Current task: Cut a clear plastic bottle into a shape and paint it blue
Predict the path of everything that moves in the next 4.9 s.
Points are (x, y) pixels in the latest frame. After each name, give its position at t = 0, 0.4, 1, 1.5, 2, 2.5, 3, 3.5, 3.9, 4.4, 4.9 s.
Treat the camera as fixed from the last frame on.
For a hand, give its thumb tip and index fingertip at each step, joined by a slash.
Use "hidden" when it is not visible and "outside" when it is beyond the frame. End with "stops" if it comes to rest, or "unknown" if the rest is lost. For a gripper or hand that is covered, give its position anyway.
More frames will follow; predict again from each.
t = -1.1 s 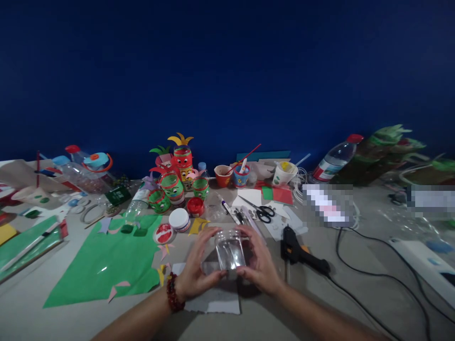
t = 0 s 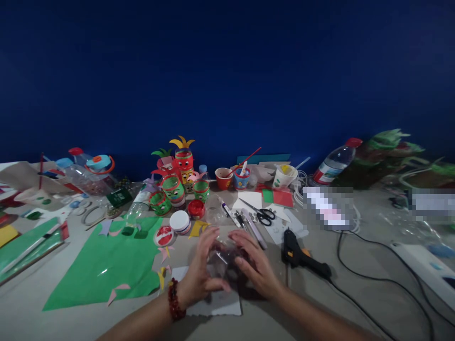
left hand: (229, 297)/(219, 235) (230, 275)/(222, 237) (225, 263)/(219, 231) (225, 263)/(222, 237) (227, 264)/(224, 237) (227, 264)/(223, 238) (221, 258)/(222, 236) (219, 259)/(221, 233) (224, 268)/(224, 238) (228, 263)/(220, 234) (227, 270)/(223, 237)
right hand: (237, 259)/(230, 239) (248, 256)/(233, 233) (231, 263)/(229, 230) (237, 263)/(228, 235) (238, 264)/(229, 234) (232, 270)/(230, 233) (240, 259)/(232, 226) (230, 261)/(227, 235) (261, 177)/(260, 173) (252, 157)/(256, 155) (219, 217)/(219, 186)

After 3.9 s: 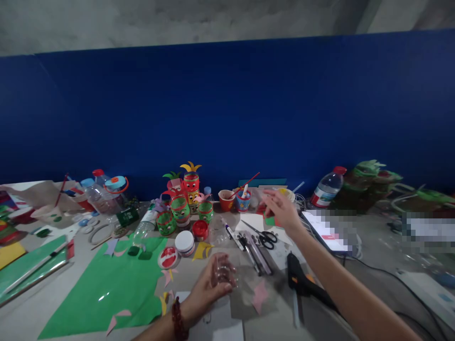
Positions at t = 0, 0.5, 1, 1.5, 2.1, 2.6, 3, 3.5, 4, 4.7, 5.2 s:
clear cut plastic bottle piece: (226, 276) (224, 274) (230, 276) (226, 277) (224, 276) (232, 274) (213, 255) hidden hidden (225, 271) (225, 271)
blue paint jar: (186, 246) (186, 246) (186, 246) (186, 246) (186, 246) (187, 247) (176, 248) (227, 278) (237, 290) (190, 256) (194, 251)
white jar lid: (184, 241) (184, 241) (184, 241) (184, 241) (184, 241) (187, 240) (179, 239) (230, 266) (248, 261) (230, 250) (239, 236)
left hand: (229, 288)/(229, 259) (232, 286)/(224, 255) (231, 297)/(227, 259) (231, 300)/(225, 258) (206, 256)/(197, 233) (190, 247)/(188, 232) (180, 251)/(177, 227) (228, 289)/(221, 239) (239, 316)/(228, 248) (190, 262)/(181, 235) (199, 255)/(190, 231)
right hand: (261, 199)/(260, 196) (252, 181)/(256, 180) (224, 237)/(223, 207) (222, 229)/(219, 204) (221, 223)/(221, 197) (234, 293)/(217, 244) (205, 271)/(197, 238) (231, 281)/(229, 252) (246, 277)/(239, 246) (232, 265)/(228, 238) (241, 246)/(239, 226)

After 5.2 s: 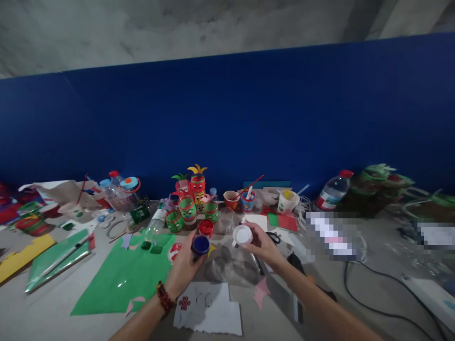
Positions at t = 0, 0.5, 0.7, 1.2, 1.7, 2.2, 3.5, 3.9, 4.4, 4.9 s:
blue paint jar: (200, 247) (216, 245) stops
white jar lid: (242, 235) (241, 254) (242, 252) (223, 238) (205, 237) (195, 237) hidden hidden hidden (195, 240)
white lid smeared with red paint: (175, 252) (175, 252) (175, 252) (175, 252) hidden hidden (205, 226) stops
left hand: (205, 251)/(197, 228) (216, 253)/(214, 232) (218, 254)/(215, 232) (218, 254)/(213, 221) (203, 246)/(204, 218) (197, 244)/(195, 223) (207, 229)/(202, 226) (209, 231)/(208, 220) (210, 231)/(212, 223) (208, 266)/(215, 245)
right hand: (244, 245)/(243, 226) (246, 264)/(240, 245) (246, 263)/(241, 243) (226, 250)/(225, 228) (208, 252)/(210, 223) (238, 263)/(234, 247) (245, 268)/(239, 257) (244, 268)/(238, 258) (236, 288)/(232, 253) (231, 281)/(226, 252)

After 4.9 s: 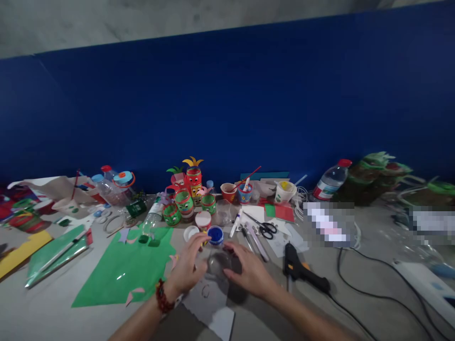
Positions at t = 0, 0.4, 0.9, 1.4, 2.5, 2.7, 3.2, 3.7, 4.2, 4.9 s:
clear cut plastic bottle piece: (219, 262) (224, 266) (226, 275) (226, 262) (227, 265) stops
red paintbrush: (247, 179) (247, 179) (243, 178) (234, 178) (233, 177) (234, 175) (233, 178) (232, 177) (239, 168) (237, 168)
left hand: (204, 258)/(210, 237) (223, 279)/(218, 244) (230, 288)/(233, 260) (224, 268)/(226, 249) (228, 271)/(229, 250) stops
right hand: (227, 271)/(223, 244) (243, 226)/(241, 215) (240, 173)/(241, 171) (231, 173)/(232, 178) (230, 173)/(233, 178) (231, 172)/(234, 177) (230, 173)/(235, 179) (228, 173)/(234, 180) (235, 163)/(239, 172) (236, 162)/(240, 170)

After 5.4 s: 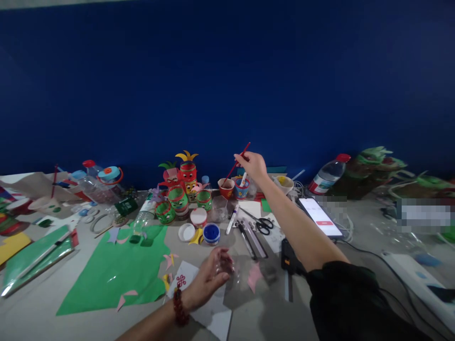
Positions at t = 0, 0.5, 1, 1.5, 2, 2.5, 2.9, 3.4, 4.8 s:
red paintbrush: (237, 162) (237, 162) (237, 160) (234, 162) (235, 161) (236, 160) (252, 185) (266, 230) (246, 238)
left hand: (227, 274)/(228, 250) (227, 275)/(228, 251) (226, 275)/(228, 250) (226, 275)/(228, 251) (226, 275)/(228, 251) (226, 275)/(228, 251) (220, 277)/(226, 251) (224, 277)/(227, 256) (229, 291)/(232, 267)
right hand: (235, 155)/(238, 163) (234, 154)/(238, 163) (233, 154)/(237, 162) (233, 154)/(238, 163) (232, 153)/(238, 162) (235, 152)/(239, 161) (280, 171)/(275, 179) (260, 228)/(256, 230) (234, 234)/(230, 239)

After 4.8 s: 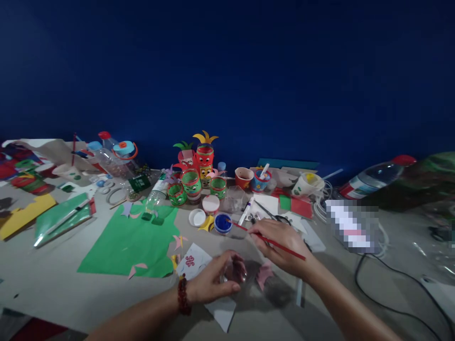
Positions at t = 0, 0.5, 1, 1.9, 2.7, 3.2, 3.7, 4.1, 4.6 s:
red paintbrush: (267, 240) (249, 230) (244, 200) (234, 198) (263, 222) (261, 228) (250, 220) (215, 210) (200, 207)
right hand: (253, 233)/(248, 237) (238, 229)/(239, 234) (233, 202)/(237, 210) (224, 202)/(229, 210) (249, 219)/(243, 226) (245, 225)/(240, 230) (239, 217)/(240, 221) (217, 213)/(218, 211) (210, 211)/(211, 210)

